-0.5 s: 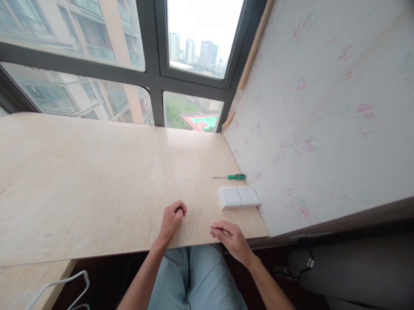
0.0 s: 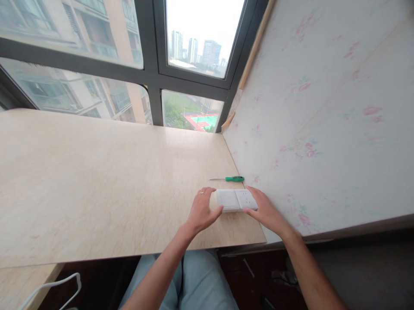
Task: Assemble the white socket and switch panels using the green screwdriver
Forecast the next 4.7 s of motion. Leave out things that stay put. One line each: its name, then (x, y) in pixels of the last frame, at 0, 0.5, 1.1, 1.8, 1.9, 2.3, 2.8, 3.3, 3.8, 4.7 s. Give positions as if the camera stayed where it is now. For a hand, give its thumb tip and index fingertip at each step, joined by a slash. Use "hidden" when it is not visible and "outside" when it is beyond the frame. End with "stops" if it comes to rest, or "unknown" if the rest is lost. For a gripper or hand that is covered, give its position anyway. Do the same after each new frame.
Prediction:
white switch panel box: (227, 201) (230, 201) (182, 206) (126, 209) (122, 208) stops
white socket panel box: (246, 200) (243, 200) (206, 201) (154, 199) (153, 199) (154, 199) (154, 203) (157, 210) (155, 212) (161, 207)
white square cover frame: (227, 200) (229, 200) (181, 205) (110, 199) (97, 202) (62, 217) (53, 221) stops
white square cover frame: (246, 199) (243, 199) (207, 200) (153, 199) (152, 198) (153, 198) (152, 203) (155, 210) (154, 212) (160, 207)
left hand: (220, 206)/(217, 191) (230, 214)/(226, 184) (181, 220)/(182, 189) (114, 210)/(106, 188) (104, 212)/(92, 192) (70, 221)/(57, 211) (138, 221)/(131, 190) (152, 225)/(154, 189) (148, 223)/(154, 191) (146, 224)/(157, 193)
right hand: (246, 207)/(245, 186) (249, 208)/(237, 186) (210, 210)/(200, 189) (150, 215)/(145, 191) (149, 215)/(145, 192) (148, 213)/(147, 192) (148, 220)/(147, 195) (151, 224)/(143, 202) (157, 220)/(151, 203) (179, 216)/(174, 194)

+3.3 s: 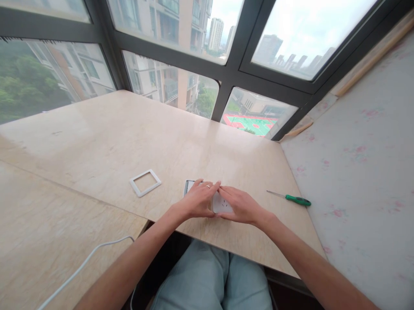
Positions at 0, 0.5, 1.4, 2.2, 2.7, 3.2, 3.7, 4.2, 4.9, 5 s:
green-handled screwdriver: (289, 197) (289, 197) (289, 197) (286, 196) (277, 234) (272, 249) (269, 250) (267, 259) (261, 263) (273, 261)
white socket panel box: (222, 203) (219, 204) (224, 201) (238, 211) (238, 206) (238, 209) (239, 206) (239, 207) (239, 207) (241, 213)
white square cover frame: (222, 202) (219, 203) (224, 200) (238, 210) (238, 206) (238, 208) (239, 205) (239, 206) (239, 206) (241, 212)
left hand: (216, 215)/(222, 183) (213, 212)/(220, 184) (209, 212)/(221, 187) (234, 220)/(232, 195) (239, 216)/(229, 192) (236, 221)/(230, 195) (238, 217)/(229, 194) (239, 219)/(230, 195) (238, 221)/(230, 197) (238, 225)/(232, 199)
right hand: (217, 215)/(212, 191) (220, 212)/(215, 194) (241, 217)/(235, 193) (299, 206)/(290, 199) (276, 238)/(276, 242) (271, 254)/(275, 266) (267, 252)/(273, 269) (266, 255)/(261, 273) (262, 261)/(257, 277) (271, 259)/(266, 277)

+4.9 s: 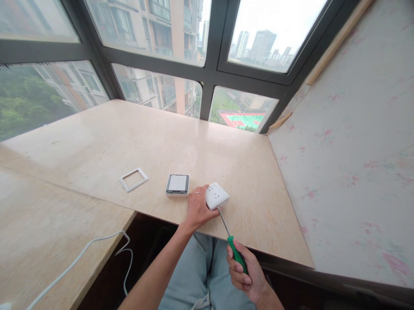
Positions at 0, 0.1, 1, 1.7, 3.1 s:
green-handled screwdriver: (231, 241) (239, 237) (231, 193) (225, 185) (225, 185)
white socket panel box: (217, 195) (219, 201) (220, 202) (217, 202) (220, 206)
white square cover frame: (217, 195) (218, 200) (219, 201) (217, 201) (219, 205)
left hand: (218, 209)/(210, 187) (218, 212)/(212, 189) (222, 215)/(215, 192) (222, 217)/(202, 183) (220, 221)/(208, 187)
right hand: (234, 240)/(230, 255) (240, 237)/(236, 253) (228, 199)/(230, 196) (221, 218)/(217, 190) (218, 220)/(211, 198)

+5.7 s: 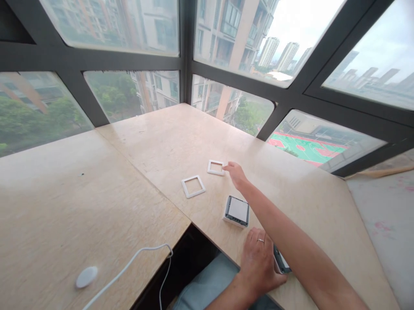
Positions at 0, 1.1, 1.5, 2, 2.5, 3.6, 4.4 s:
green-handled screwdriver: (373, 276) (373, 276) outside hidden outside outside outside
white socket panel box: (280, 259) (281, 241) (282, 241) (282, 243) (277, 239) (273, 242) (279, 239)
left hand: (287, 274)/(276, 235) (271, 256)/(273, 226) (279, 259)/(274, 227) (284, 257)/(271, 229) (280, 252)/(268, 226) stops

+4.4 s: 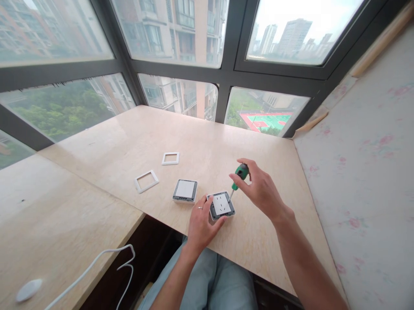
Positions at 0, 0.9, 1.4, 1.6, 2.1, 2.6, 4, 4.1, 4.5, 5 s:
green-handled screwdriver: (237, 183) (240, 190) (246, 187) (244, 188) (246, 187) (246, 186) (241, 188) (243, 191) (243, 195) (246, 190)
right hand: (232, 175)/(236, 164) (245, 188)/(236, 174) (248, 170)/(254, 175) (251, 181)/(241, 172) (245, 171)/(253, 163) (244, 176)/(251, 167) (239, 178)/(244, 170) (240, 177)/(251, 181) (252, 195)/(241, 181) (248, 174)/(252, 174)

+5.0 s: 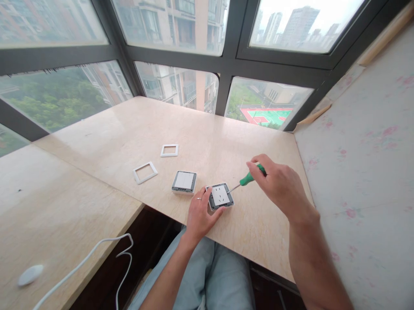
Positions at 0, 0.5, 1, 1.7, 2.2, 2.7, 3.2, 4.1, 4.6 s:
right hand: (248, 164)/(252, 164) (240, 167)/(242, 153) (252, 169)/(249, 162) (251, 166)/(252, 164) (245, 163)/(250, 156) (248, 178)/(245, 161) (246, 180)/(245, 157) (250, 169)/(253, 158) (248, 173)/(249, 161)

